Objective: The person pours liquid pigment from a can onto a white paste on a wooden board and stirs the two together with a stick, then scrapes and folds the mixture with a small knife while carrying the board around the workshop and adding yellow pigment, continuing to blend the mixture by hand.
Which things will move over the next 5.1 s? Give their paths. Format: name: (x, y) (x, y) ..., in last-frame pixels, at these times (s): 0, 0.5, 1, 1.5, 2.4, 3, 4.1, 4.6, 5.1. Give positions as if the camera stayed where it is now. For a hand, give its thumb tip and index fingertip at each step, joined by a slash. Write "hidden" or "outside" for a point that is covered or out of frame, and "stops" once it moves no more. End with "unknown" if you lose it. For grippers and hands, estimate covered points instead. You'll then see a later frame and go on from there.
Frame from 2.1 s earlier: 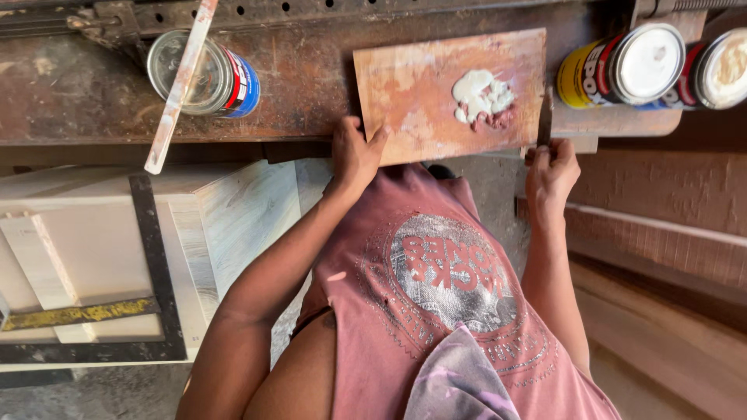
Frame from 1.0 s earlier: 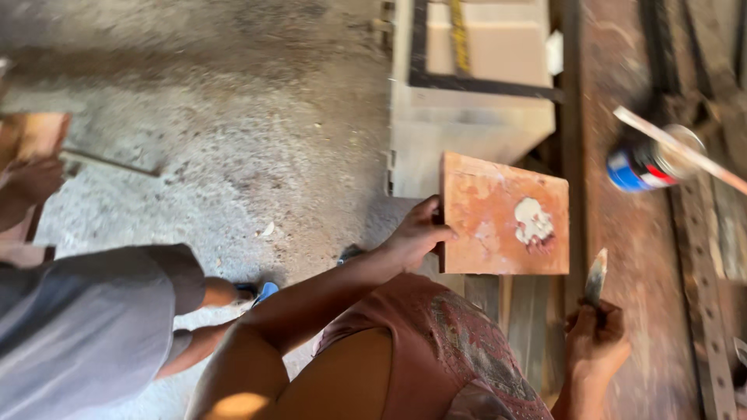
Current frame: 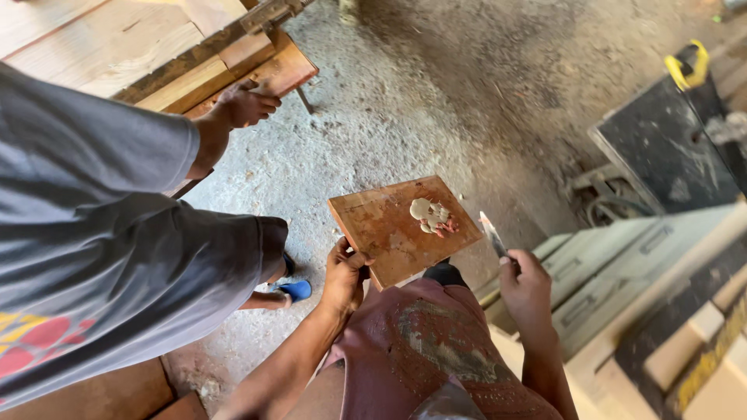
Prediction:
rectangular wooden mixing board: (405, 230) (424, 110) (359, 17) outside outside outside outside stops
small knife: (496, 240) (514, 110) outside outside outside outside outside outside outside
left hand: (369, 258)/(365, 236) (398, 146)/(389, 131) (347, 62)/(328, 50) outside outside outside outside outside outside
right hand: (504, 259)/(507, 254) (526, 121)/(527, 114) outside outside outside outside outside outside outside

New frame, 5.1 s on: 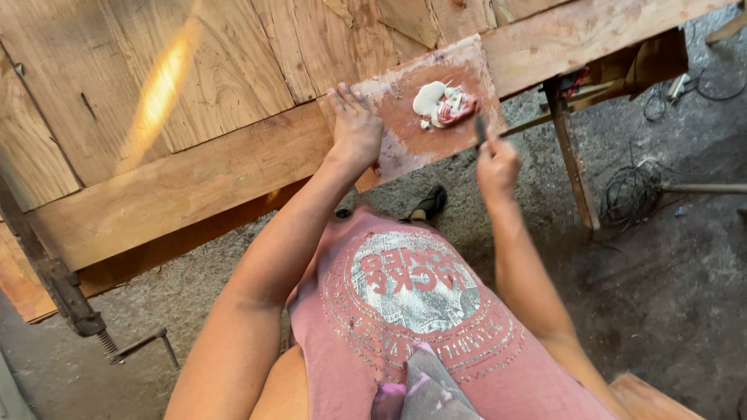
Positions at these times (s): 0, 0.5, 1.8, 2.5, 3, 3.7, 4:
rectangular wooden mixing board: (417, 112) (419, 112) (427, 100) (426, 105) stops
small knife: (481, 129) (470, 132) (460, 118) (458, 127) (475, 123) (491, 103) (482, 122)
left hand: (373, 134)/(357, 89) (370, 144)/(362, 91) (380, 144)/(373, 90) (382, 156)/(373, 86) (384, 128)/(372, 82) (384, 158)/(376, 94) (385, 160)/(377, 88)
right hand: (485, 142)/(489, 123) (471, 148)/(472, 129) (470, 131)/(467, 121) (473, 140)/(465, 127) (477, 145)/(473, 134) (489, 129)/(481, 117) (494, 137)/(490, 125)

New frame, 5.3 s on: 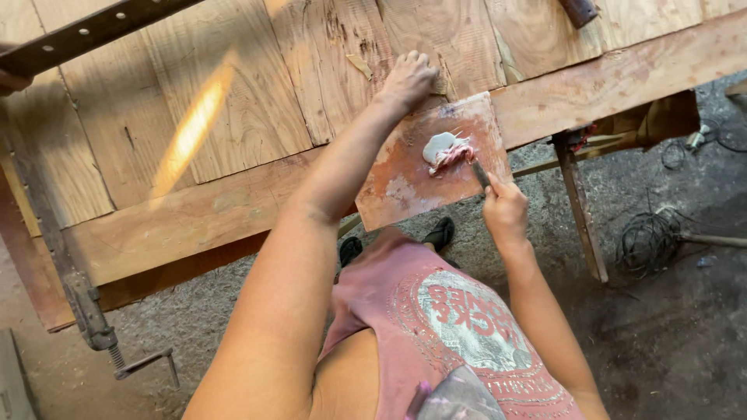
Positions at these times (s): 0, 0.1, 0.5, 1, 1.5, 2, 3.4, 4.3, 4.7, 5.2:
rectangular wooden mixing board: (427, 161) (427, 161) (427, 161) (427, 161) (427, 161) (427, 161) (427, 161) (469, 147) (470, 144) (463, 147)
small knife: (481, 175) (482, 175) (484, 175) (484, 173) (486, 169) (483, 152) (520, 148) (532, 144) (556, 104) (405, 21)
larger wedge-shaped wood scrap: (437, 85) (414, 67) (369, 73) (296, 104) (228, 213) (261, 300) hidden hidden hidden hidden
left hand: (436, 67)/(443, 62) (413, 55)/(421, 47) (366, 71)/(365, 58) (301, 111)/(287, 102) (233, 225)/(221, 218) (274, 304)/(258, 306) (402, 169)/(392, 137) (408, 160)/(394, 128) (410, 152)/(396, 124) (405, 151)/(393, 126)
right hand: (489, 187)/(488, 172) (491, 186)/(490, 171) (494, 186)/(492, 173) (492, 184)/(491, 170) (494, 182)/(494, 167) (501, 162)/(492, 151) (537, 160)/(531, 148) (550, 162)/(541, 142) (582, 120)/(569, 112) (416, 15)/(405, 7)

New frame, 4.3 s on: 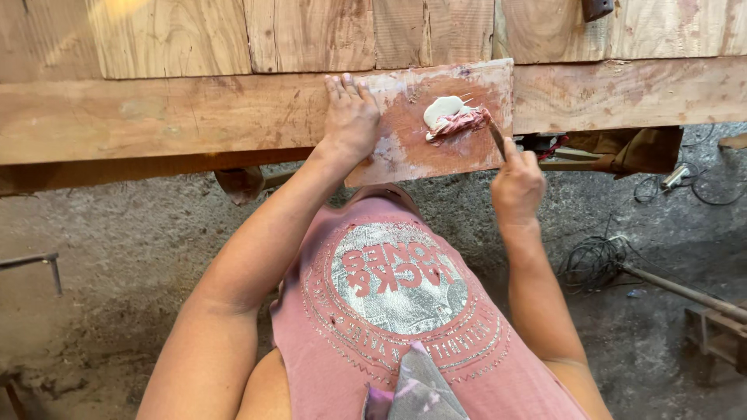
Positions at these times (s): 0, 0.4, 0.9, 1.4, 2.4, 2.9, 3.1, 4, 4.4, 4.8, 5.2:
small knife: (497, 139) (533, 101) outside outside outside (482, 69) (502, 127) (448, 159) (465, 139) (450, 143) (448, 144)
right hand: (509, 164)/(507, 139) (552, 128)/(543, 114) outside outside outside (496, 88)/(491, 73) (515, 147)/(516, 129) (451, 181)/(454, 160) (471, 156)/(464, 136) (464, 158)/(459, 141) (462, 157)/(456, 143)

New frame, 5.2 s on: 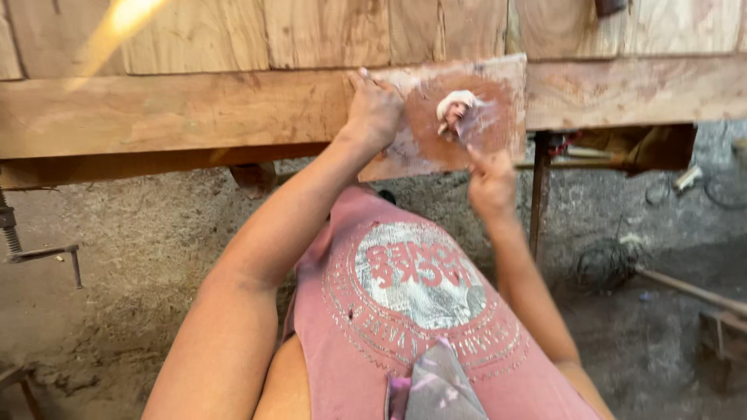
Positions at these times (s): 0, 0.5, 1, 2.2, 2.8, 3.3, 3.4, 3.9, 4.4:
small knife: (467, 142) (493, 138) (433, 155) (474, 152) (472, 130) (457, 142) (458, 151) (464, 143) (486, 126)
left hand: (387, 119)/(382, 86) (379, 127)/(375, 79) (377, 121)/(377, 84) (383, 121)/(380, 82) (376, 126)/(374, 81) (375, 144)/(375, 87) (376, 140)/(376, 86) (376, 138)/(376, 87) (380, 125)/(378, 89)
right hand: (481, 156)/(475, 142) (500, 159)/(501, 141) (458, 163)/(458, 145) (487, 168)/(485, 152) (477, 151)/(481, 130) (463, 158)/(468, 140) (467, 166)/(466, 151) (480, 153)/(475, 138) (490, 147)/(486, 130)

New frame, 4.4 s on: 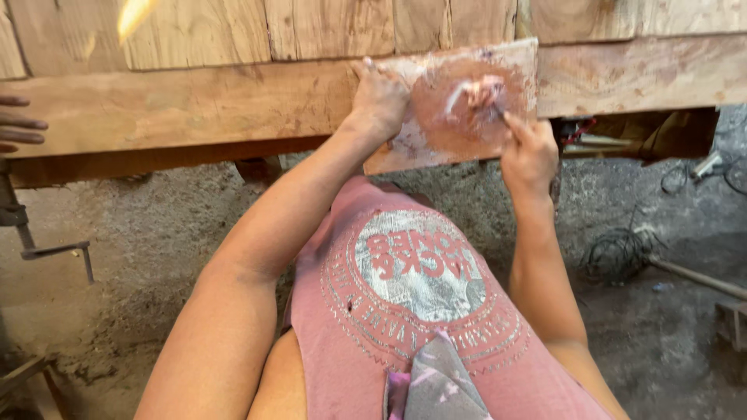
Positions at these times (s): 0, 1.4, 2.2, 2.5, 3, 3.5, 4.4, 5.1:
small knife: (501, 114) (491, 123) (476, 123) (486, 101) (470, 111) (468, 128) (488, 113) (459, 144)
left hand: (390, 116)/(388, 78) (388, 114)/(385, 75) (386, 123)/(381, 69) (385, 118)/(384, 77) (385, 124)/(382, 71) (388, 120)/(385, 71) (387, 131)/(383, 67) (385, 130)/(385, 85)
right hand: (505, 137)/(501, 119) (487, 149)/(485, 134) (495, 144)/(489, 125) (499, 125)/(493, 113) (491, 132)/(482, 115) (491, 143)/(483, 131) (516, 137)/(509, 125) (473, 158)/(468, 144)

